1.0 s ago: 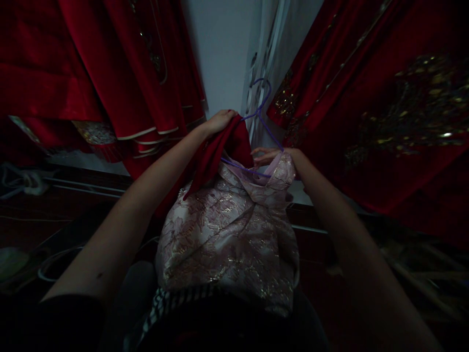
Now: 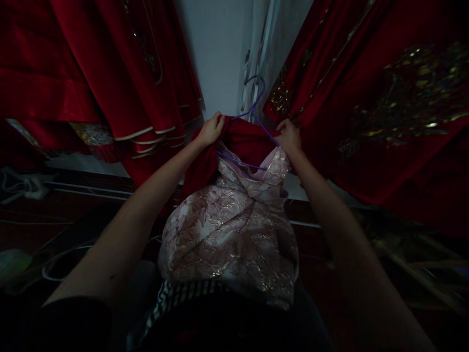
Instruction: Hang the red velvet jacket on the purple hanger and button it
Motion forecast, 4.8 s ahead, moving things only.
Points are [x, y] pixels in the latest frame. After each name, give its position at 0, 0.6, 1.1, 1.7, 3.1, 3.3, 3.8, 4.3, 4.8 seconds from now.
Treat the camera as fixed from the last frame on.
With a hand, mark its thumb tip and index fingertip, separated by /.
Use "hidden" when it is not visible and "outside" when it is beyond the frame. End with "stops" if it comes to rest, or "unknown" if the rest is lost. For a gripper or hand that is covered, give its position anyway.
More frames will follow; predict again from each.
red velvet jacket: [238, 142] [251, 146] [257, 146] [251, 153] [249, 157] stops
purple plastic hanger: [251, 126] [255, 125] [261, 125] [259, 116] stops
pink brocade dress: [236, 223] [240, 224] [246, 231] [241, 237] stops
left hand: [226, 116]/[227, 122] [231, 131]/[228, 132] [233, 136]/[232, 139] [245, 165]/[244, 163] [253, 168]/[251, 168] [253, 169]/[252, 167] [253, 170]/[253, 169] [253, 165]/[251, 167] unknown

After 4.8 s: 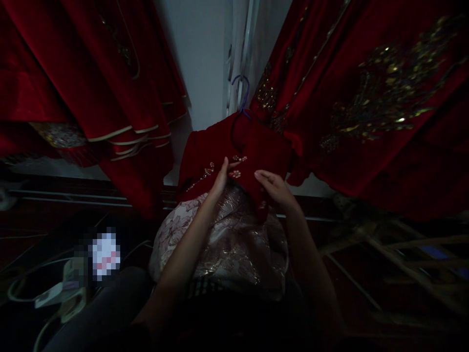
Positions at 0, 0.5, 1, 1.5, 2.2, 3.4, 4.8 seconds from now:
right hand: [256, 176]/[251, 178] [229, 192]/[235, 185] [232, 196]/[237, 191] [213, 169]/[217, 162] [216, 167]/[217, 165] [234, 196]/[235, 191] [230, 199]/[231, 197]

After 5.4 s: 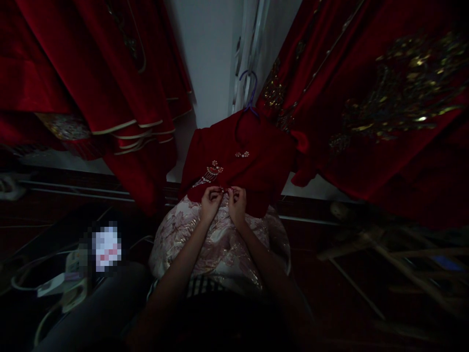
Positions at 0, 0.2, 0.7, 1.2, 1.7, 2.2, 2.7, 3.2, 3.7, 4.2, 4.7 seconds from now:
left hand: [222, 194]/[219, 189] [224, 195]/[221, 190] [220, 190]/[220, 189] [224, 193]/[222, 189] [223, 193]/[223, 190] [224, 192]/[224, 189] [222, 193]/[221, 190] [226, 193]/[224, 191] [226, 195]/[225, 194] [219, 170]/[219, 168] [222, 167]/[220, 169]

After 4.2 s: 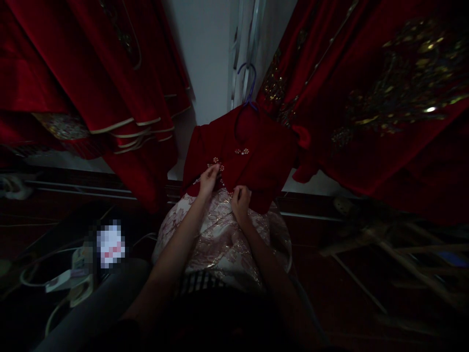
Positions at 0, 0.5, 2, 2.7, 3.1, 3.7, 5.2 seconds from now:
red velvet jacket: [240, 157] [241, 156] [241, 152] [239, 134] [193, 188] [190, 184] [190, 184]
pink brocade dress: [224, 235] [224, 235] [224, 235] [224, 235] [232, 218] [232, 219] [227, 227]
left hand: [218, 168]/[219, 165] [221, 165]/[220, 166] [240, 153]/[243, 149] [196, 125]/[192, 129] [201, 160]/[194, 166] [209, 134]/[206, 135] [243, 172]/[243, 172]
right hand: [237, 189]/[235, 191] [238, 189]/[235, 190] [238, 124]/[247, 127] [279, 142]/[281, 142] [292, 132]/[290, 138] [291, 132]/[286, 130] [311, 144]/[310, 145]

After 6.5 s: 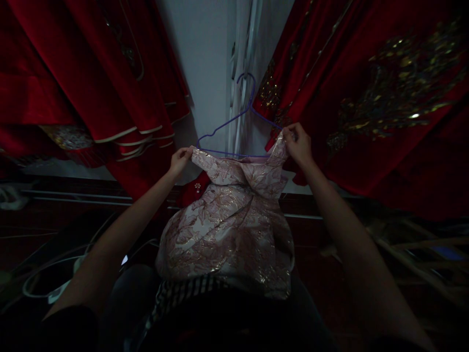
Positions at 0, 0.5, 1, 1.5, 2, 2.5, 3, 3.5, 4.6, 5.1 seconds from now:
red velvet jacket: [193, 191] [193, 191] [194, 189] [192, 179] [211, 159] [206, 153] [215, 147] [239, 143] [243, 144] [241, 153]
pink brocade dress: [234, 220] [234, 219] [234, 219] [234, 219] [236, 221] [233, 220] [231, 220] [230, 222] [231, 238] [231, 238]
left hand: [193, 149]/[193, 152] [200, 139]/[199, 140] [203, 165]/[202, 164] [197, 160]/[196, 163] [231, 107]/[227, 114] [215, 117]/[214, 124] [216, 126]/[210, 134] [222, 134]/[217, 134] [225, 153]/[224, 148] [236, 165]/[236, 156]

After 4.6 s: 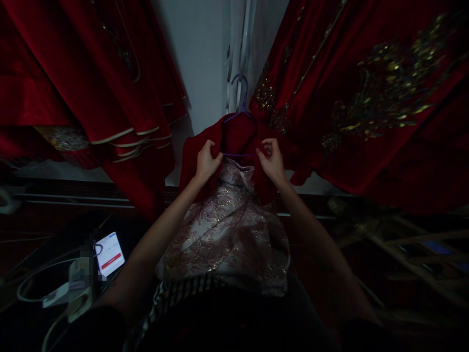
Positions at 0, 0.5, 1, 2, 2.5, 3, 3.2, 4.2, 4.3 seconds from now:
red velvet jacket: [238, 145] [236, 153] stops
left hand: [221, 154]/[220, 148] [232, 165]/[232, 157] [232, 168]/[233, 165] [233, 170]/[234, 168] [236, 172]/[240, 169] [231, 174]/[234, 167] [228, 176]/[227, 165] [213, 170]/[212, 167] [212, 170]/[212, 167]
right hand: [256, 151]/[259, 144] [240, 164]/[239, 155] [239, 163]/[238, 159] [236, 168]/[235, 161] [238, 168]/[241, 158] [246, 192]/[249, 177] [256, 188]/[256, 185] [223, 174]/[223, 168] [218, 172]/[217, 166]

